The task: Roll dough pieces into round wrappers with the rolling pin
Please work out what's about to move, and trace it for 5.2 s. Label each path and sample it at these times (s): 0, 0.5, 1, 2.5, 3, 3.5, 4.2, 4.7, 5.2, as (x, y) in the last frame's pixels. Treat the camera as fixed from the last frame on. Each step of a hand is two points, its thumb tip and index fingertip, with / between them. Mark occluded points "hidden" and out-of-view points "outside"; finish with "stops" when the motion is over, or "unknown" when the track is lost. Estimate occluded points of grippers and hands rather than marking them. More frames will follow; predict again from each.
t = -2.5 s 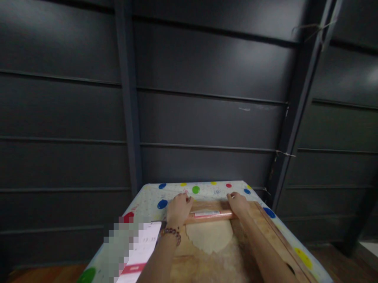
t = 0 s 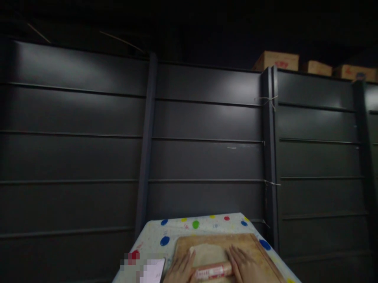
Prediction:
wooden rolling pin with red and white label: (210, 272) (212, 263) (211, 269) (209, 263) (211, 270) (210, 269) (211, 264) (216, 272) (215, 269)
left hand: (192, 274)/(197, 255) (194, 257)/(195, 246) (194, 274)/(196, 253) (196, 236)/(194, 233) (199, 251)/(198, 241) (198, 250)/(195, 237) (196, 253)/(198, 248) (208, 278)/(206, 260) (202, 271)/(204, 255)
right hand: (236, 265)/(227, 255) (231, 254)/(224, 248) (226, 248)/(222, 244) (224, 239)/(224, 240) (226, 254)/(221, 250) (225, 248)/(221, 237) (216, 239)/(214, 233) (225, 252)/(217, 247) (223, 244)/(213, 239)

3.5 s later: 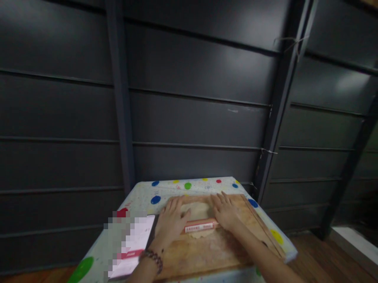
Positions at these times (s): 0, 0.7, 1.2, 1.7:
left hand: (187, 212)/(184, 200) (185, 214)/(187, 209) (196, 236)/(195, 219) (191, 230)/(193, 215)
right hand: (215, 209)/(212, 199) (207, 201)/(204, 195) (215, 214)/(207, 208) (213, 207)/(203, 201)

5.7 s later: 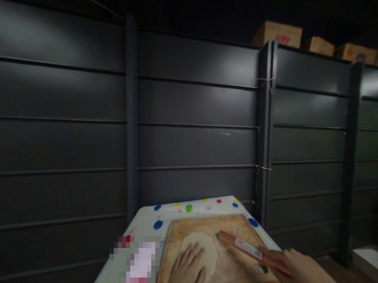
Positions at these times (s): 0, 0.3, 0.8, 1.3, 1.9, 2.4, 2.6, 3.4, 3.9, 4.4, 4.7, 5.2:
wooden rolling pin with red and white label: hidden (246, 247) (243, 250) (241, 230) (210, 252) (201, 253) (200, 248) (199, 239) (202, 257) (201, 245) (199, 240) (197, 230)
left hand: (202, 271)/(206, 251) (203, 271)/(206, 252) (202, 272)/(206, 252) (203, 273)/(206, 252) (182, 254)/(182, 235) (182, 244)/(182, 236) (182, 237)/(182, 232) (181, 223)/(182, 222) (189, 256)/(191, 239) (191, 242)/(192, 228) (191, 225)/(190, 215) (187, 207)/(187, 203)

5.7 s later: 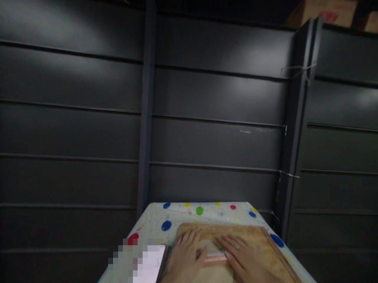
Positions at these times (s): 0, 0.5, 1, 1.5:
wooden rolling pin with red and white label: (211, 257) (209, 257) (207, 242) (206, 236)
left hand: (203, 248)/(202, 233) (200, 250)/(199, 231) (200, 223)/(197, 211) (197, 208)/(194, 204)
right hand: (227, 259)/(218, 242) (226, 255)/(218, 243) (220, 231)/(213, 227) (218, 219)/(212, 215)

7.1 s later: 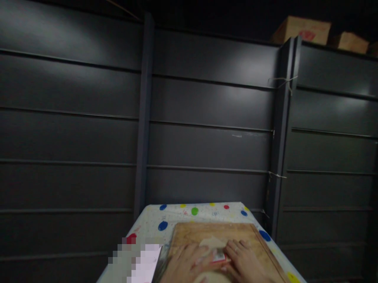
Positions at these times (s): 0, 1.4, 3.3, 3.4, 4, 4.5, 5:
wooden rolling pin with red and white label: (213, 259) (206, 257) (206, 246) (205, 246) (200, 241) (210, 249) (211, 263)
left hand: (201, 275)/(211, 261) (200, 246)/(199, 237) (197, 238)/(200, 230) (196, 235)/(199, 227) (190, 224)/(192, 219) (205, 243)/(202, 239) (208, 265)/(210, 248)
right hand: (223, 268)/(225, 260) (215, 234)/(209, 229) (215, 234)/(210, 227) (214, 232)/(209, 226) (207, 221)/(203, 216) (221, 242)/(214, 233) (226, 278)/(218, 258)

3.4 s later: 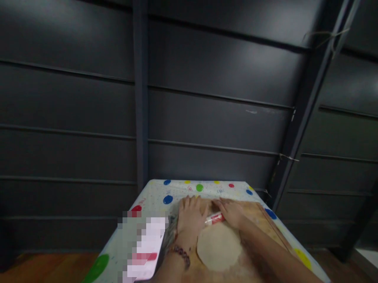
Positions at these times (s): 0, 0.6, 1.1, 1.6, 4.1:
wooden rolling pin with red and white label: (211, 220) (206, 216) (217, 224) (221, 238) (248, 229)
flat round dough wrapper: (219, 243) (219, 243) (219, 243) (219, 243) (212, 233)
left hand: (202, 211)/(205, 203) (196, 200)/(197, 195) (213, 219)/(209, 214) (218, 240)/(219, 224) (222, 256)/(216, 244)
right hand: (220, 209)/(214, 202) (213, 198)/(208, 193) (229, 218)/(221, 209) (237, 254)/(228, 234) (276, 261)/(263, 239)

